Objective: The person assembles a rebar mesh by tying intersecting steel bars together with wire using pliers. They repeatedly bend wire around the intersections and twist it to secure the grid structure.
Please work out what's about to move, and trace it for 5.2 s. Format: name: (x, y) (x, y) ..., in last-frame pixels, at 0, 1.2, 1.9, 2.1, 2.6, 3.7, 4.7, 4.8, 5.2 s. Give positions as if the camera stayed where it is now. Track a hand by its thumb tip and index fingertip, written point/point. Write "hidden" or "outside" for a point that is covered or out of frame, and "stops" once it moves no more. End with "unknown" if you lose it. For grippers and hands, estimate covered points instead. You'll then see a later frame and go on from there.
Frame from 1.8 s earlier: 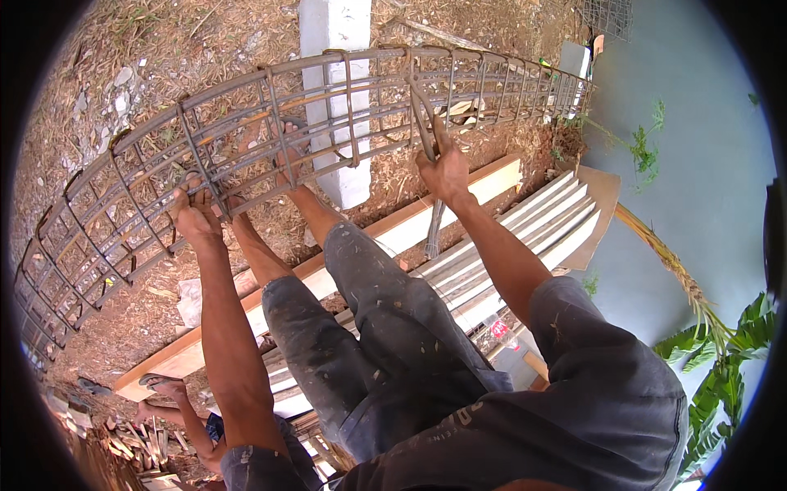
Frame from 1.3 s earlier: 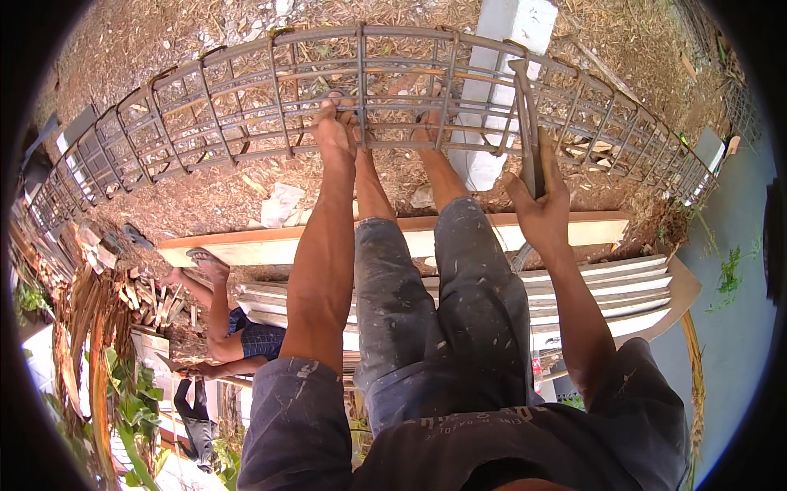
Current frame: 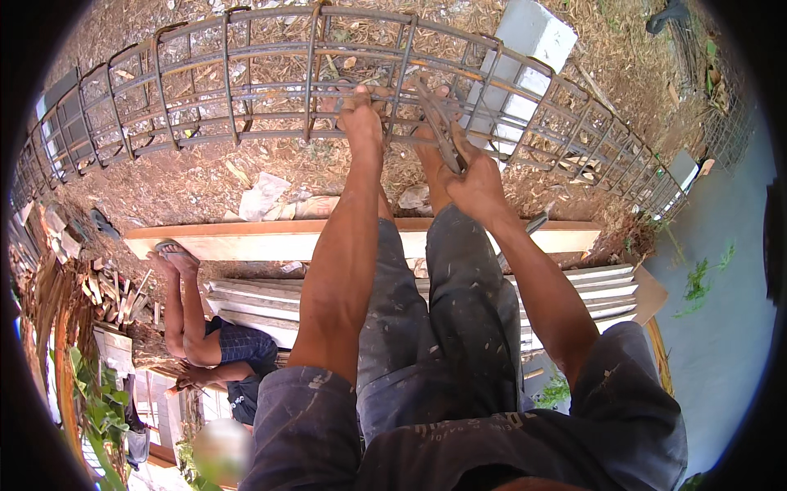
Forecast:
long-handled steel pliers: (440, 125) (539, 104) (546, 100) (541, 98) (532, 81) (536, 69) (539, 102) (540, 101) (553, 110)
thin strand of tie wire: hidden hidden hidden hidden hidden hidden (706, 246) (715, 243) (724, 240)
left hand: (359, 88)/(368, 90) (486, 95)/(495, 97) (508, 91)/(521, 91) (508, 91)/(523, 91) (514, 91)/(526, 92) (521, 92)/(516, 101) (509, 93)/(528, 102) (510, 97)/(530, 103) (518, 77)/(533, 77)
right hand: (445, 173)/(453, 135) (571, 147)/(554, 101) (553, 137)/(557, 112) (541, 131)/(558, 119) (547, 104)/(550, 92) (579, 53)/(568, 38) (547, 105)/(559, 137) (543, 101)/(563, 133) (543, 104)/(558, 139)

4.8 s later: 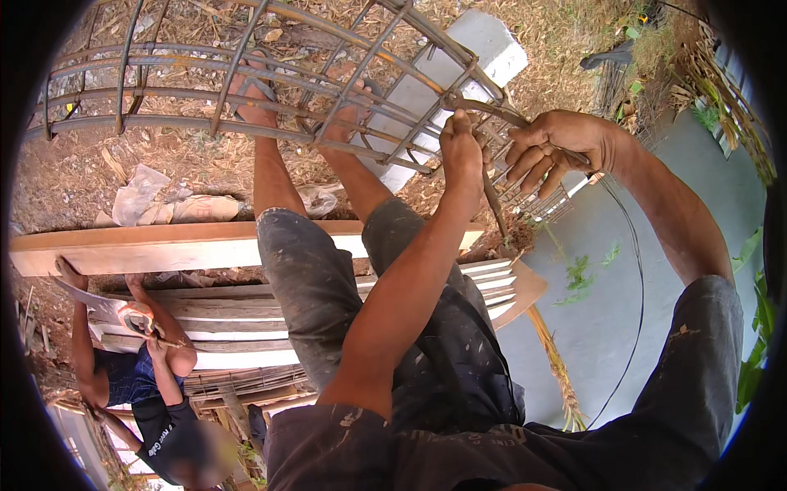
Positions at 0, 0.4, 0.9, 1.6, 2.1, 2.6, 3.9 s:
long-handled steel pliers: (502, 129) (510, 140) (507, 135) (513, 119) (475, 167) (505, 135) (465, 110)
thin strand of tie wire: (641, 276) (653, 279) (658, 272) (590, 294) (548, 304) (618, 262) hidden
left hand: (457, 112)/(476, 122) (478, 96)/(491, 99) (474, 97)/(485, 100) (494, 92)/(490, 96) (477, 128)/(470, 134) (478, 92)/(487, 97) (488, 100)/(483, 115)
right hand: (509, 132)/(514, 164) (508, 135)/(507, 169) (513, 134)/(512, 164) (539, 143)/(543, 137) (474, 189)/(461, 195) (523, 154)/(509, 152) (504, 170)/(509, 145)

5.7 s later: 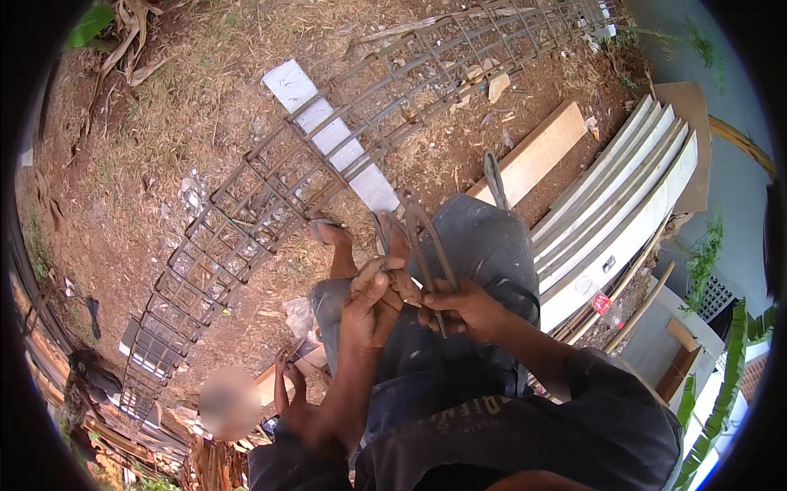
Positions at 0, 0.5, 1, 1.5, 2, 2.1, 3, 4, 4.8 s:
long-handled steel pliers: (428, 252) (596, 123) (570, 76) outside outside stops
thin strand of tie wire: (416, 285) hidden hidden hidden (528, 88) (529, 85) (546, 100) hidden (547, 50)
left hand: (373, 273)/(393, 261) (467, 182)/(467, 180) (565, 114)/(558, 112) (528, 115)/(523, 113) (514, 77)/(509, 75) (513, 69)/(506, 66) (540, 92)/(526, 80) (536, 27)/(514, 24) (532, 32)/(526, 39)
right hand: (425, 292)/(420, 296) (584, 150)/(573, 153) (567, 98)/(569, 95) (541, 17)/(531, 1) (531, 73)/(523, 84) (538, 91)/(534, 101) (555, 102)/(542, 95) (589, 128)/(583, 127) (567, 61)/(557, 55)

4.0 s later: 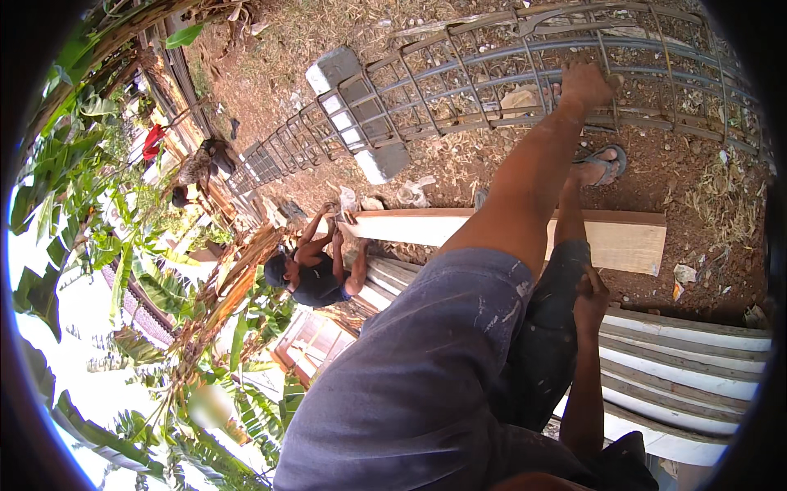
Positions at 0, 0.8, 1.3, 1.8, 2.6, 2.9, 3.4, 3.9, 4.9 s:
thin strand of tie wire: hidden (606, 129) (623, 130) (619, 105) (624, 173) (628, 201) stops
left hand: (621, 82)/(596, 61) (603, 87)/(591, 93) (608, 93)/(597, 87) (613, 98)/(602, 94) (595, 81)/(585, 86) (593, 78)/(587, 80) (596, 83)/(588, 74) (609, 84)/(598, 85) (616, 98)/(607, 75)
right hand: (585, 276)/(584, 266) (629, 167)/(623, 148) (640, 154)/(632, 134) (632, 118)/(620, 104) (616, 108)/(607, 103) (618, 102)/(612, 95) (621, 108)/(617, 105) (610, 86)/(607, 83) (621, 93)/(622, 107)

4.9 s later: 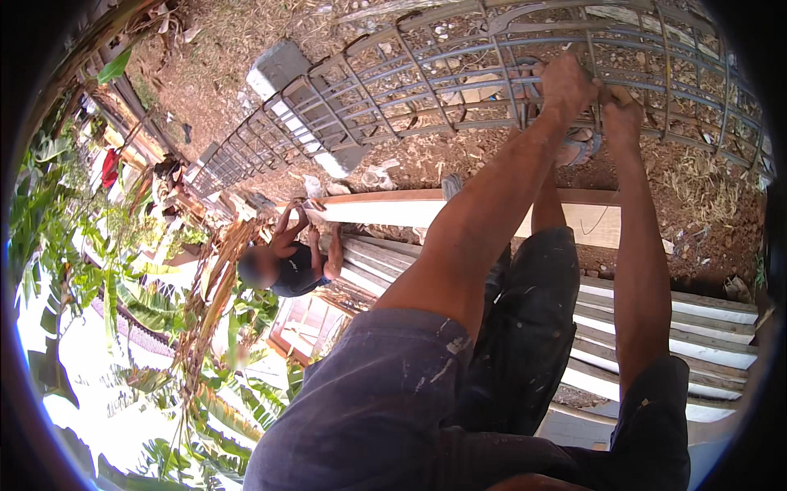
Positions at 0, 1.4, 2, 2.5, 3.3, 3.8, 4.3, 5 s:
long-handled steel pliers: (531, 12) (531, 12) (531, 12) (531, 12) (531, 12) (531, 12) (674, 83) (657, 97)
thin strand of tie wire: (600, 203) (593, 76) (589, 76) (579, 86) (608, 70) hidden hidden hidden
left hand: (590, 86)/(577, 58) (585, 74)/(587, 64) (584, 73)/(581, 61) (576, 84)/(580, 71) (596, 83)/(598, 53) (585, 123)/(585, 67) (580, 124)/(589, 69) (577, 108)/(590, 68)
right hand: (595, 80)/(595, 92) (596, 87)/(594, 88) (593, 83)/(594, 84) (578, 100)/(585, 100) (621, 74)/(622, 75) (598, 17)/outside (688, 142)/(694, 121) (703, 153)/(682, 102)

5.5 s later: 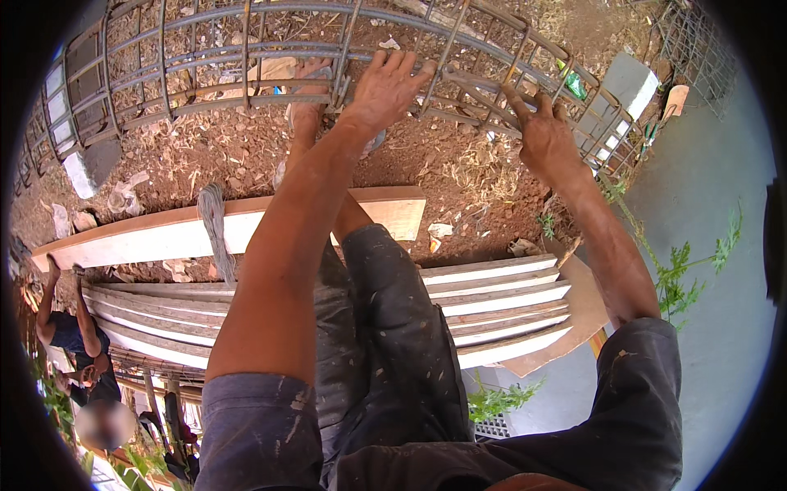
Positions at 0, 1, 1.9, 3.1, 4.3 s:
long-handled steel pliers: (489, 96) (499, 91) (500, 118) (496, 164) (498, 159)
thin strand of tie wire: hidden hidden hidden (507, 259) (546, 251)
left hand: (398, 94)/(430, 63) (405, 98)/(432, 66) (399, 108)/(430, 66) (461, 155)/(494, 125) (476, 145)/(499, 133)
right hand: (532, 139)/(510, 86) (535, 125)/(508, 89) (512, 126)/(488, 120) (488, 159)/(481, 183) (483, 170)/(489, 178)

